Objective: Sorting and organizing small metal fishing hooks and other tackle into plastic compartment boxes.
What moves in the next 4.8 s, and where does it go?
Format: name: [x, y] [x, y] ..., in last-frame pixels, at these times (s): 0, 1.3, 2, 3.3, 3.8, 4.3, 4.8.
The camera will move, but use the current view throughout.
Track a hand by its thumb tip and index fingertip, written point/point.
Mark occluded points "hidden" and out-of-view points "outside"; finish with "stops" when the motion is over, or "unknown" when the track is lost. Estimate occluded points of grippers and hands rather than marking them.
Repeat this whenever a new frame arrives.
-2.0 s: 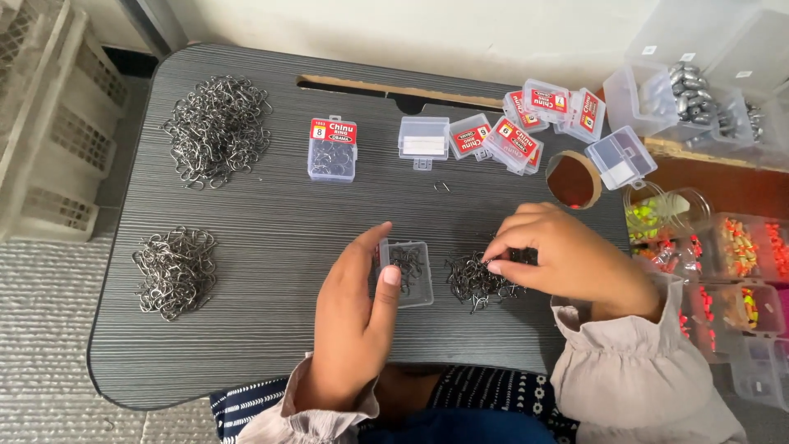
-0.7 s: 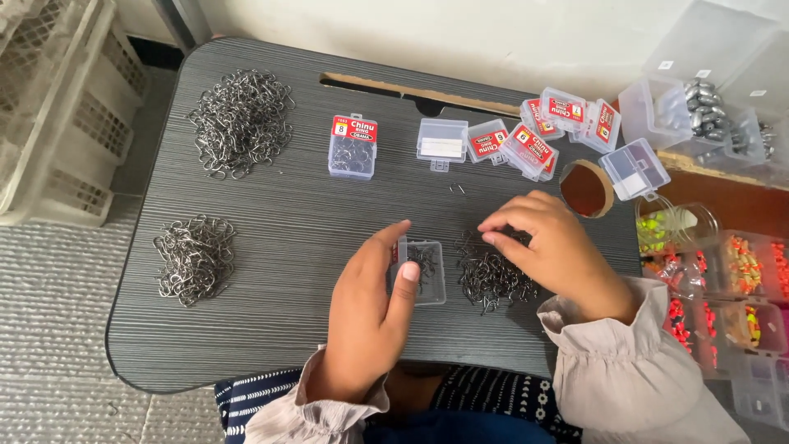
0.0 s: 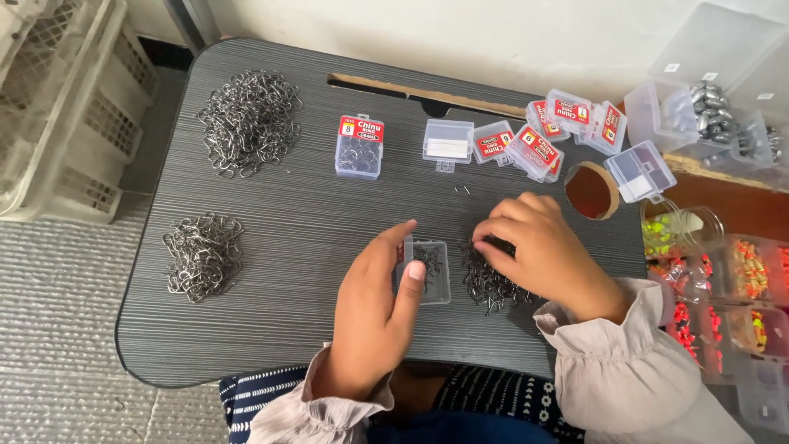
left hand: [419, 268]/[413, 228] [461, 300]/[458, 272] [454, 290]/[452, 273] [435, 265]/[431, 251] [442, 275]/[446, 263] [445, 271]/[449, 265] [445, 267]/[443, 266]
right hand: [480, 250]/[480, 244] [482, 246]/[474, 227] [489, 250]/[491, 244] [471, 264]/[467, 257] [470, 258]/[472, 254] [480, 271]/[478, 244] [507, 234]/[503, 222]

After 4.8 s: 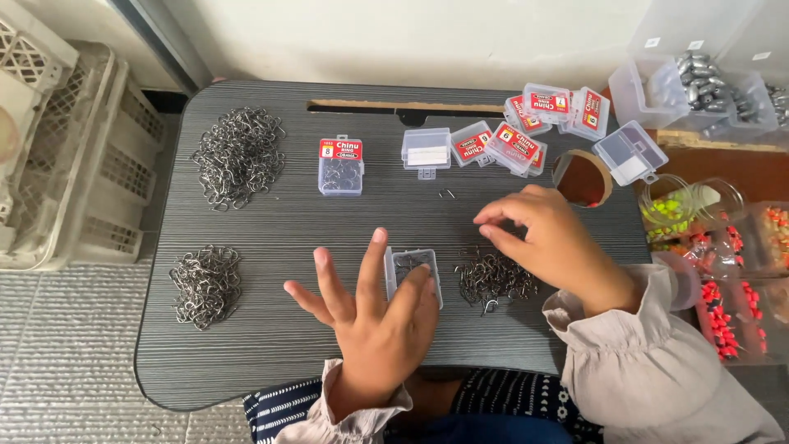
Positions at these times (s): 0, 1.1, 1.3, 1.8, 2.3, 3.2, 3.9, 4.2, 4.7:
left hand: [425, 273]/[422, 272] [434, 277]/[423, 267] [435, 274]/[422, 273] [417, 276]/[415, 263] [415, 279]/[415, 262] [430, 279]/[421, 279] [422, 286]/[412, 254] [383, 277]/[383, 238] [380, 274]/[386, 242]
right hand: [487, 234]/[482, 223] [458, 274]/[451, 268] [452, 272]/[443, 266] [448, 270]/[445, 263] [468, 249]/[465, 240] [458, 272]/[455, 268] [455, 269]/[463, 266] [477, 252]/[477, 249] [469, 257]/[470, 253]

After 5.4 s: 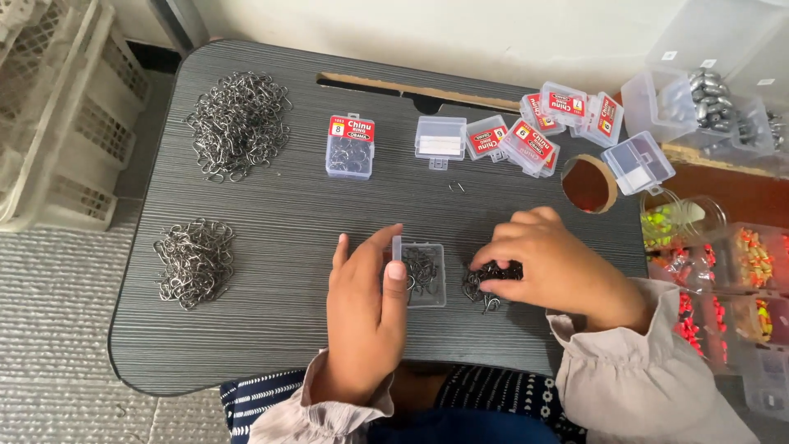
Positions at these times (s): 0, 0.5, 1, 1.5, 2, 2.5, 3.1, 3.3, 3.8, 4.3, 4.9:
small metal fishing hook: hidden hidden hidden hidden hidden hidden [476, 254] [480, 249] [456, 254] hidden hidden
right hand: [487, 289]/[480, 275] [490, 261]/[487, 254] [494, 252]/[483, 242] [460, 274]/[449, 235] [483, 268]/[475, 250] [485, 271]/[483, 267] [486, 261]/[483, 257] [490, 256]/[487, 252] [469, 266]/[467, 258] [483, 252]/[477, 243] [475, 263]/[476, 257]

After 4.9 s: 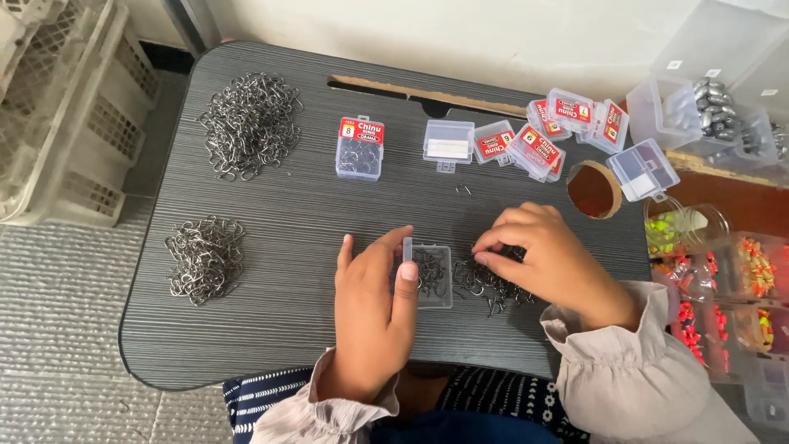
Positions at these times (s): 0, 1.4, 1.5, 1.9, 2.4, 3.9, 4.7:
left hand: [411, 262]/[411, 233] [410, 265]/[410, 232] [411, 262]/[411, 233] [421, 269]/[415, 233] [419, 265]/[415, 231] [385, 309]/[380, 292] [370, 254]/[373, 241]
right hand: [482, 264]/[482, 258] [490, 247]/[486, 245] [499, 240]/[493, 239] [501, 244]/[497, 242] [464, 265]/[464, 260] outside/[432, 392] [438, 422]/[434, 368]

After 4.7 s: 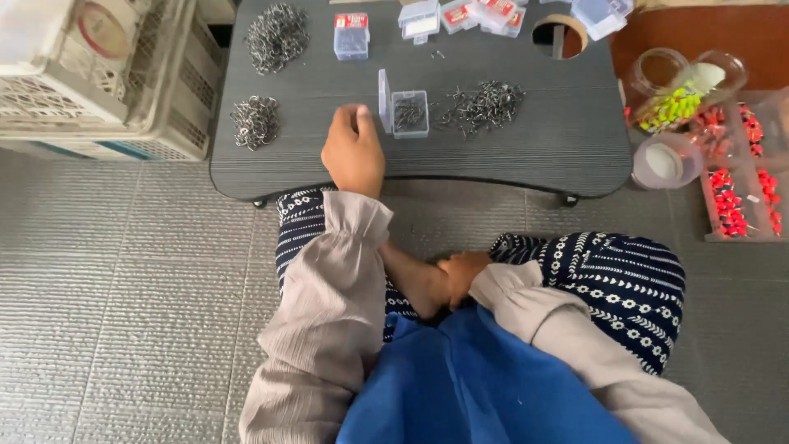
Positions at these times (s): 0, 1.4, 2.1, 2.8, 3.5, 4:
left hand: [360, 113]/[365, 115] [382, 103]/[387, 88] [395, 114]/[391, 100] stops
right hand: [450, 309]/[448, 276] [426, 123]/[425, 117] [442, 150]/[445, 145] [434, 137]/[434, 130] [435, 142]/[435, 140] [451, 120]/[448, 117]

